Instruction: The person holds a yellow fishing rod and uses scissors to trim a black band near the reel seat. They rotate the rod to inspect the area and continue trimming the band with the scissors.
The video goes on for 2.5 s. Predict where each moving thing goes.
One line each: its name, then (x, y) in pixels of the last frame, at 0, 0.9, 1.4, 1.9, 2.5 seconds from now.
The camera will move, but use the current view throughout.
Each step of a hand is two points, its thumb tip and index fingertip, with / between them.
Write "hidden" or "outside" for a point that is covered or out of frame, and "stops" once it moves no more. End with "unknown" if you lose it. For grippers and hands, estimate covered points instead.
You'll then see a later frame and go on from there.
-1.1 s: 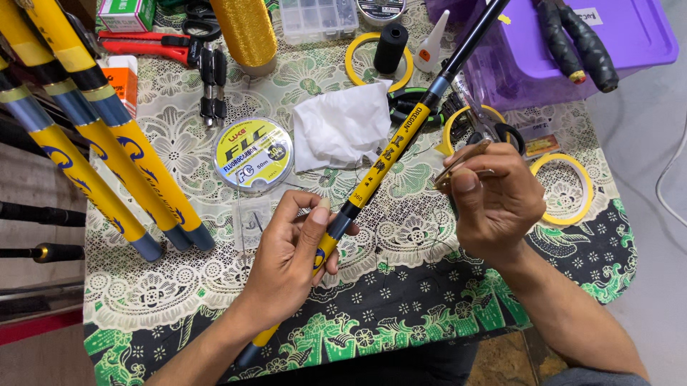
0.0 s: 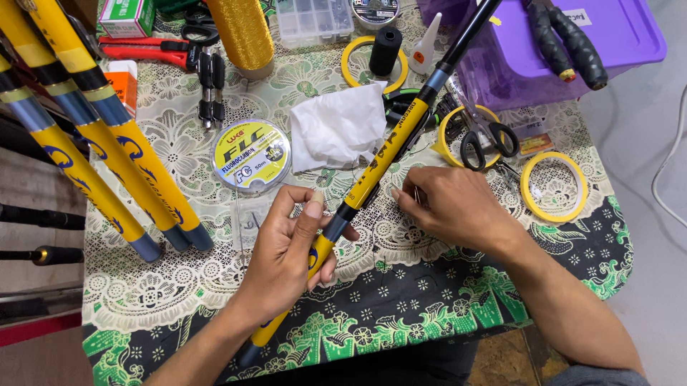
yellow and black fishing rod: (375, 173) (382, 181) (378, 179) (382, 180) (394, 183)
left hand: (321, 205)/(322, 211) (326, 208)/(325, 219) (323, 207)/(321, 168) (365, 248)/(331, 171) (369, 250)/(353, 184)
right hand: (393, 194)/(416, 199) (397, 197)/(418, 198) (393, 190)/(412, 182) (420, 159)/(430, 168) (432, 173)/(429, 151)

